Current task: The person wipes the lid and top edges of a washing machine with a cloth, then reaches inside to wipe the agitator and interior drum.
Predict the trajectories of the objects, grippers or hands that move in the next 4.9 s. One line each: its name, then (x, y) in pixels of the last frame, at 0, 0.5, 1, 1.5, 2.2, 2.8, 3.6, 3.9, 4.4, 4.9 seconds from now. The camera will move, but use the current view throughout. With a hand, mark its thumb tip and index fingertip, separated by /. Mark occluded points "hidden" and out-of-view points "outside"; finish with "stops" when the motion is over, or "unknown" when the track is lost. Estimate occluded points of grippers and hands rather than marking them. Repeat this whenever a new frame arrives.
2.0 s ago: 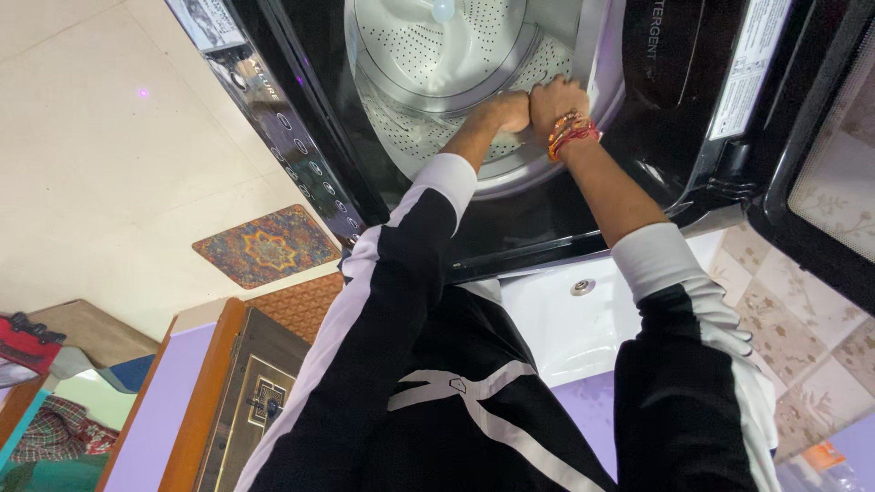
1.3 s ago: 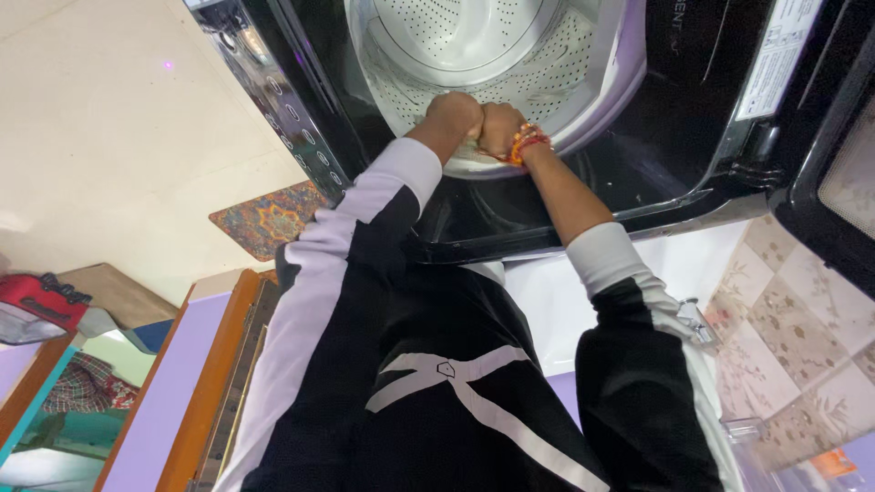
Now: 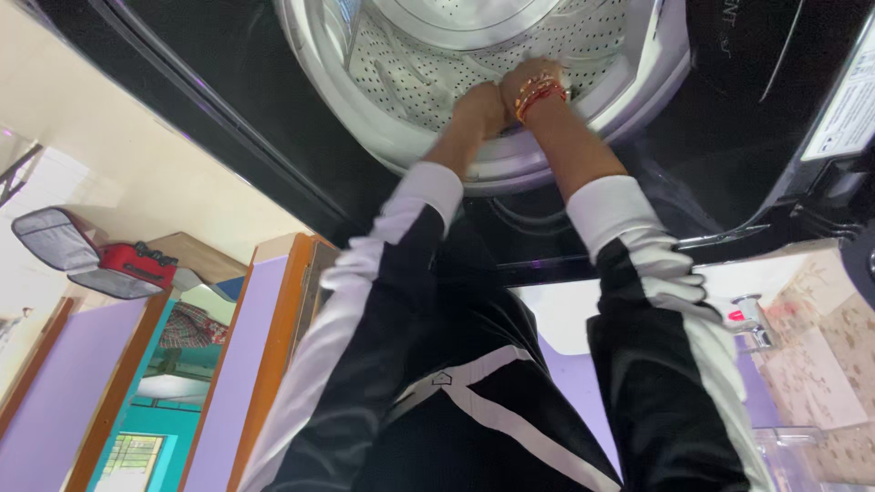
small beige-grey cleaning cloth: (517, 115) (477, 121) (431, 118) (480, 145) (443, 147) (492, 156) (461, 149) (529, 154) (437, 146) (561, 136)
left hand: (502, 111)/(496, 109) (469, 98)/(469, 96) (426, 90)/(415, 78) (468, 138)/(468, 125) (436, 141)/(433, 116) (471, 161)/(471, 141) (439, 133)/(444, 119) (510, 144)/(507, 133) (427, 131)/(433, 107) (567, 128)/(572, 103)
right hand: (511, 98)/(515, 97) (490, 100)/(495, 100) (438, 122)/(435, 108) (497, 150)/(497, 129) (462, 160)/(463, 135) (510, 153)/(512, 140) (483, 138)/(482, 131) (543, 141)/(546, 124) (449, 129)/(449, 121) (590, 99)/(603, 86)

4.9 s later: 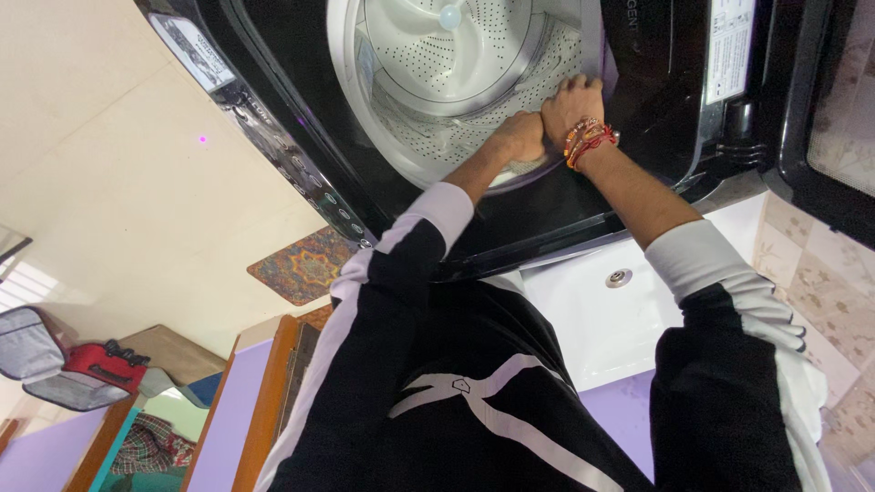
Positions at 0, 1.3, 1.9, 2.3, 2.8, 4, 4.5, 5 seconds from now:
small beige-grey cleaning cloth: (536, 156) (556, 14) (572, 58) outside (576, 51) outside (552, 89) (560, 9)
left hand: (539, 150)/(539, 132) (572, 71)/(565, 49) (563, 106)/(559, 71) (556, 1)/outside (561, 101)/(560, 78) outside (536, 117)/(538, 95) (558, 35)/(565, 21)
right hand: (554, 120)/(561, 111) (554, 44)/(565, 20) (548, 114)/(568, 60) (549, 23)/outside (553, 105)/(563, 76) (546, 17)/outside (536, 132)/(545, 106) (553, 52)/(566, 14)

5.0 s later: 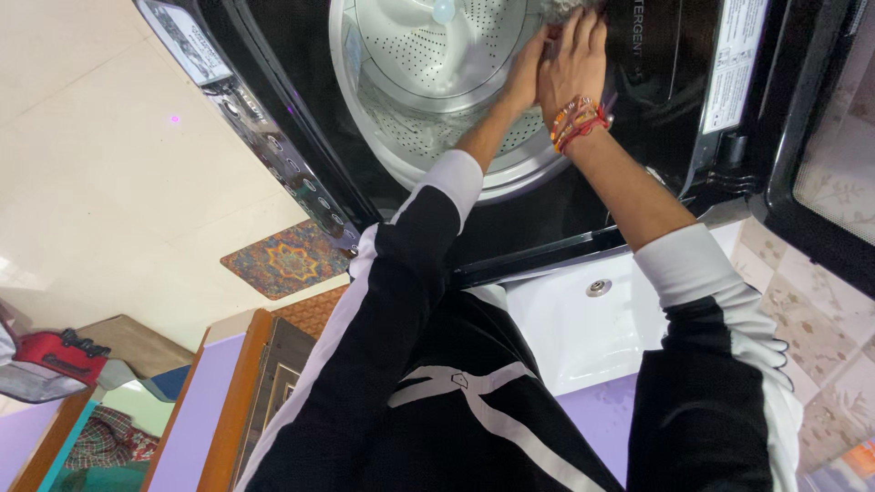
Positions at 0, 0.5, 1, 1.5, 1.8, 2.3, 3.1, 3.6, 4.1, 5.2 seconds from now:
small beige-grey cleaning cloth: (561, 16) (490, 169) (438, 174) (468, 183) (345, 84) (420, 172) (441, 179) (404, 148) (431, 160) (356, 110)
left hand: (555, 43)/(562, 29) (488, 149)/(491, 138) (439, 157)/(435, 147) (452, 173)/(453, 164) (365, 102)/(364, 85) (405, 161)/(404, 137) (423, 173)/(420, 156) (429, 168)/(430, 152) (410, 171)/(418, 154) (344, 88)/(349, 85)
right hand: (552, 61)/(567, 23) (513, 155)/(518, 147) (463, 184)/(464, 172) (490, 182)/(492, 170) (363, 147)/(367, 122) (421, 166)/(429, 157) (438, 176)/(445, 162) (440, 171)/(446, 154) (438, 170)/(445, 160) (368, 135)/(370, 131)

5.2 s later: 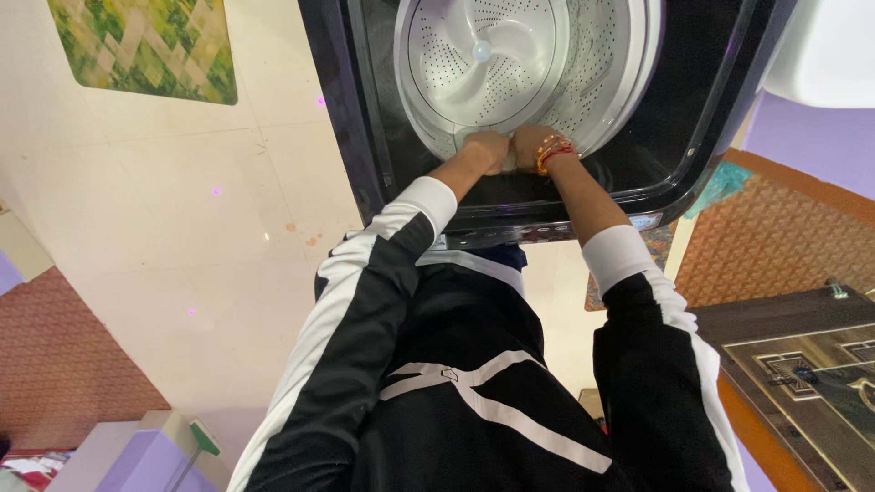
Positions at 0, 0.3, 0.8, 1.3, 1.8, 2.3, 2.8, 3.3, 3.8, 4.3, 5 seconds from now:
small beige-grey cleaning cloth: (506, 159) (417, 104) (458, 159) (467, 155) (453, 155) outside (413, 118) (397, 77) (427, 135) (432, 150) (453, 162)
left hand: (488, 159)/(490, 153) (441, 102)/(436, 90) (450, 151)/(448, 139) (448, 159)/(451, 136) (431, 152)/(445, 144) (425, 2)/outside (421, 99)/(417, 94) (411, 47)/(415, 36) (418, 116)/(423, 114) (429, 134)/(425, 134) (442, 148)/(443, 147)
right hand: (524, 161)/(525, 156) (428, 129)/(434, 121) (470, 168)/(469, 150) (475, 154)/(475, 142) (467, 153)/(472, 149) (409, 15)/(426, 10) (419, 120)/(427, 110) (399, 70)/(412, 61) (443, 138)/(449, 132) (445, 145)/(445, 142) (473, 139)/(472, 143)

